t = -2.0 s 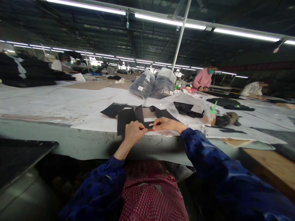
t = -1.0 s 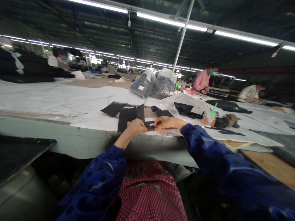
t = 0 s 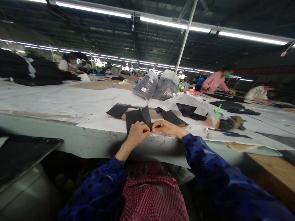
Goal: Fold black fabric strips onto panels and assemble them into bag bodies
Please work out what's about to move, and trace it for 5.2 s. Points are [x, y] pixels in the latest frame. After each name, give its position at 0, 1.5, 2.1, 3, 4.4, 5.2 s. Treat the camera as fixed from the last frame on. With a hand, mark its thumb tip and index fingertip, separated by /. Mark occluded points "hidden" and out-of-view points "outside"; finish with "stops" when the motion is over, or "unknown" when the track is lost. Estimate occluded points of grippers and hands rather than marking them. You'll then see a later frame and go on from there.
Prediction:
left hand: [151, 133]/[149, 133] [151, 130]/[150, 130] [148, 130]/[146, 132] [146, 130]/[146, 131] [143, 129]/[144, 129] [139, 129]/[138, 132]

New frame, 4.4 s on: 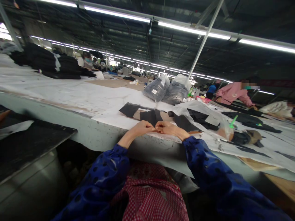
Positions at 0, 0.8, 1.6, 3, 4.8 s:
black fabric bag panel with brown trim: [161, 120] [162, 122] [162, 123] [161, 122] [156, 132]
left hand: [153, 130]/[153, 131] [148, 130]/[147, 132] [148, 131]/[147, 133] [144, 131]/[143, 126] [144, 135]/[146, 140]

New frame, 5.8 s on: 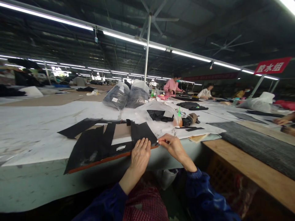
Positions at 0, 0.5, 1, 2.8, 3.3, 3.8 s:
black fabric bag panel with brown trim: [115, 144] [115, 144] [116, 144] hidden [169, 153] [151, 144]
right hand: [158, 141]/[157, 142] [159, 140]/[157, 141] [161, 142]/[160, 144] [159, 124]/[156, 122] [172, 142]/[166, 137] [164, 123]/[161, 121]

